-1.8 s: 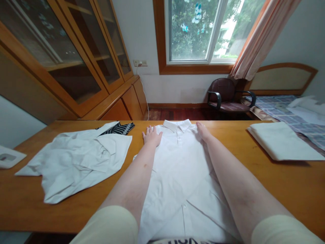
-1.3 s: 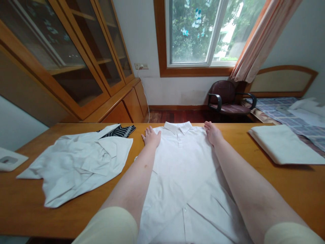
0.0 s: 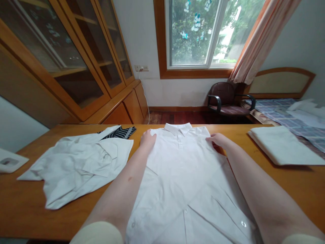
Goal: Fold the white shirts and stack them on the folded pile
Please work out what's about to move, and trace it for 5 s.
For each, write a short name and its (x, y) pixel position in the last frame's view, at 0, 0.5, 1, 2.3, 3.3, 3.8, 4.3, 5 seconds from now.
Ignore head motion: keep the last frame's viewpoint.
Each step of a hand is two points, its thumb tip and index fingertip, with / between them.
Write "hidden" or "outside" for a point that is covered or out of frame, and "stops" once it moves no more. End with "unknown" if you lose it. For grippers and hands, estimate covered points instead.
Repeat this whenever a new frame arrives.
left hand: (155, 135)/(152, 130) (177, 161)/(175, 159) (173, 162)/(171, 164) (136, 209)/(134, 206) (163, 143)/(160, 135) (154, 141)/(150, 131) (154, 138)/(150, 133) (155, 139)/(154, 134)
right hand: (205, 139)/(206, 139) (202, 140)/(203, 138) (203, 139)/(205, 136) (198, 141)/(202, 133) (204, 136)/(206, 131) (207, 135)/(209, 127) (209, 134)/(203, 138) (205, 136)/(207, 135)

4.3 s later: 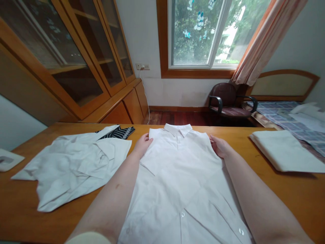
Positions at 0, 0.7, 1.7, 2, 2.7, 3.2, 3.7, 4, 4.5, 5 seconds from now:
white collared button-up shirt: (181, 184) (181, 185) (182, 195) (182, 197) (182, 178) stops
left hand: (153, 139)/(149, 133) (154, 140)/(153, 135) (152, 163)/(154, 152) (151, 173)/(155, 157) (159, 148)/(161, 142) (152, 146)/(152, 141) (152, 145)/(153, 140) (154, 144)/(153, 135) (149, 149)/(155, 141) (155, 154)/(158, 144)
right hand: (210, 136)/(203, 140) (205, 138)/(207, 138) (211, 159)/(214, 162) (209, 171)/(215, 173) (202, 146)/(201, 141) (211, 142)/(210, 143) (208, 143)/(208, 140) (211, 141)/(209, 135) (212, 141)/(211, 137) (210, 143)/(208, 146)

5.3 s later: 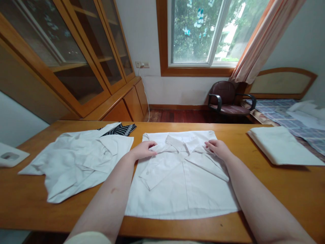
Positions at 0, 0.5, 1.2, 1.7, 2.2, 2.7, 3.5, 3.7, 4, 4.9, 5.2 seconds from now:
left hand: (157, 153)/(159, 148) (159, 152)/(159, 152) (165, 148)/(166, 138) (167, 148)/(166, 138) (169, 148)/(169, 143) (169, 149)/(171, 148) (172, 154)/(173, 153) (171, 151)/(172, 151) (169, 152)/(176, 149) (186, 178)/(181, 155) (184, 173)/(178, 156)
right hand: (206, 143)/(207, 149) (203, 148)/(199, 149) (196, 147)/(198, 135) (198, 148)/(198, 148) (204, 151)/(200, 149) (194, 152)/(192, 148) (185, 164)/(183, 155) (194, 155)/(191, 153) (197, 152)/(191, 146) (196, 151)/(191, 149) (196, 154)/(190, 153)

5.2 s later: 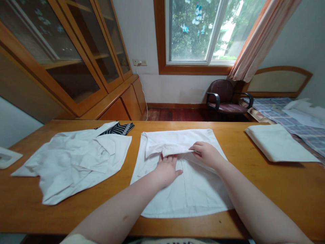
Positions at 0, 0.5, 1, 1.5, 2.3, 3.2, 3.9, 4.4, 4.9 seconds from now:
left hand: (183, 172)/(177, 155) (174, 166)/(175, 164) (175, 167)/(171, 167) (174, 172)/(172, 171) (165, 165)/(165, 166) (191, 188)/(192, 167) (189, 186)/(190, 165) (171, 172)/(172, 171) (154, 149)/(149, 144)
right hand: (195, 153)/(189, 152) (190, 162)/(194, 165) (196, 165)/(196, 164) (201, 171)/(202, 170) (200, 164)/(200, 165) (205, 170)/(200, 162) (199, 169)/(198, 168) (197, 169)/(200, 168) (200, 153)/(201, 142)

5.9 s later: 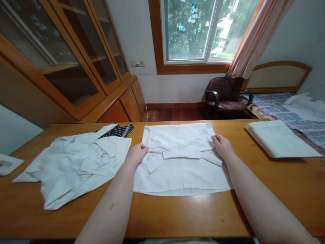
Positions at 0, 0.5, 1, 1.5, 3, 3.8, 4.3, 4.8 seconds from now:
left hand: (148, 148)/(145, 151) (148, 147)/(146, 141) (148, 147)/(150, 143) (148, 147)/(150, 143) (145, 145)/(144, 142) (154, 133)/(154, 125) (153, 129)/(153, 128) (141, 145)/(146, 141)
right hand: (212, 137)/(211, 139) (210, 140)/(212, 143) (210, 141)/(212, 140) (212, 142)/(212, 143) (213, 138)/(216, 135) (201, 130)/(201, 122) (204, 125)/(203, 125) (223, 136)/(222, 136)

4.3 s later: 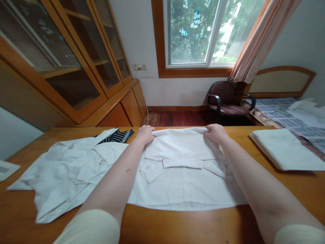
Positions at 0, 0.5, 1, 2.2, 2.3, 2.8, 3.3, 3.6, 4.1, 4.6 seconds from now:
white collared button-up shirt: (183, 167) (187, 166) (184, 160) (184, 157) stops
left hand: (154, 136)/(155, 134) (141, 154)/(147, 149) (141, 173)/(151, 160) (190, 191)/(190, 178) (185, 183)/(186, 182) (173, 175)/(178, 174) (175, 174)/(176, 175) stops
right hand: (207, 133)/(206, 132) (227, 146)/(227, 146) (222, 169)/(214, 157) (197, 174)/(190, 173) (197, 174)/(191, 173) (209, 177)/(202, 179) (227, 157)/(231, 163) (221, 160)/(228, 166) (223, 162)/(225, 157) (230, 166)/(231, 167)

